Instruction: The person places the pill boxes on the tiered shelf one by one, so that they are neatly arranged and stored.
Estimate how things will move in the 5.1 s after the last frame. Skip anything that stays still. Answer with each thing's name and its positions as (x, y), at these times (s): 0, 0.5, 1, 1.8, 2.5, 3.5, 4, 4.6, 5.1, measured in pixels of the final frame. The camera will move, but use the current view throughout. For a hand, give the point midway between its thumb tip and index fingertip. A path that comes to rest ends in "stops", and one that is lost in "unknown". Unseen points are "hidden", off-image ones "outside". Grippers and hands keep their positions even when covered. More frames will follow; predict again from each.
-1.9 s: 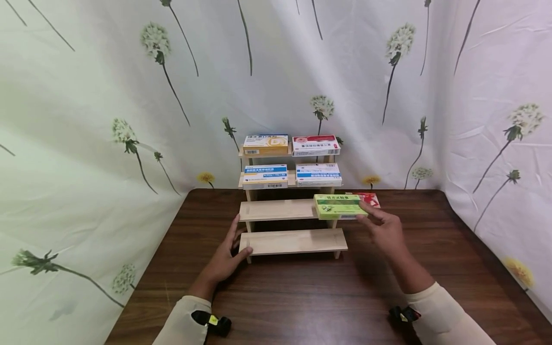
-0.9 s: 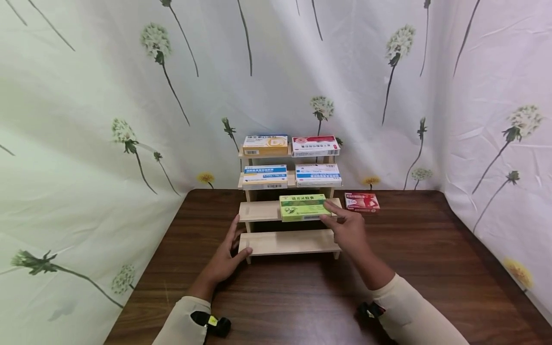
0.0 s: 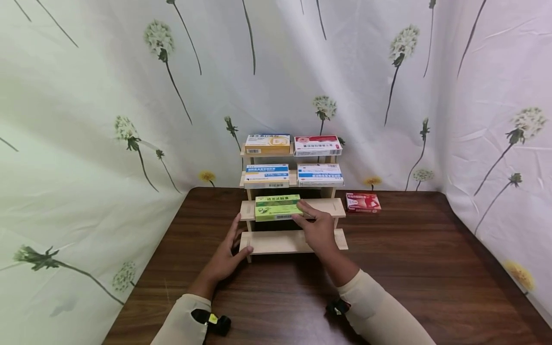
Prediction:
right hand: (284, 208) (274, 208) (271, 210) (276, 212) (298, 210) (336, 204) (349, 196) (356, 195) (355, 198)

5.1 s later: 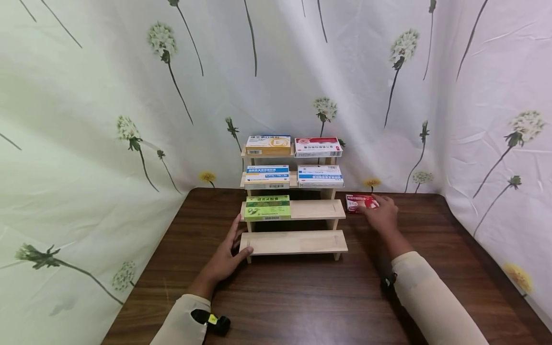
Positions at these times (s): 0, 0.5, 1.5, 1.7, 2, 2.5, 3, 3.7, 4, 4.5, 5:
red pill box: (363, 203) (363, 204) (363, 203) (363, 203) (362, 203) (363, 203) (364, 202) (373, 194) (376, 191) (375, 186) (375, 181)
right hand: (355, 200) (353, 203) (355, 206) (355, 207) (355, 206) (357, 205) (358, 204) (368, 197) (370, 193) (371, 190) (372, 187)

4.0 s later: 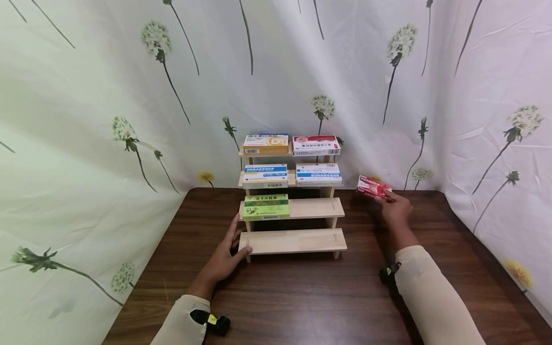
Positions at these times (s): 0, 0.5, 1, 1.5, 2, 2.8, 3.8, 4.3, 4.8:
red pill box: (374, 189) (373, 184) (373, 179) (366, 177) (357, 180) (333, 201) (323, 202) (320, 204) (317, 204)
right hand: (369, 191) (370, 188) (370, 185) (365, 184) (355, 189) (332, 208) (320, 209) (316, 209) (314, 210)

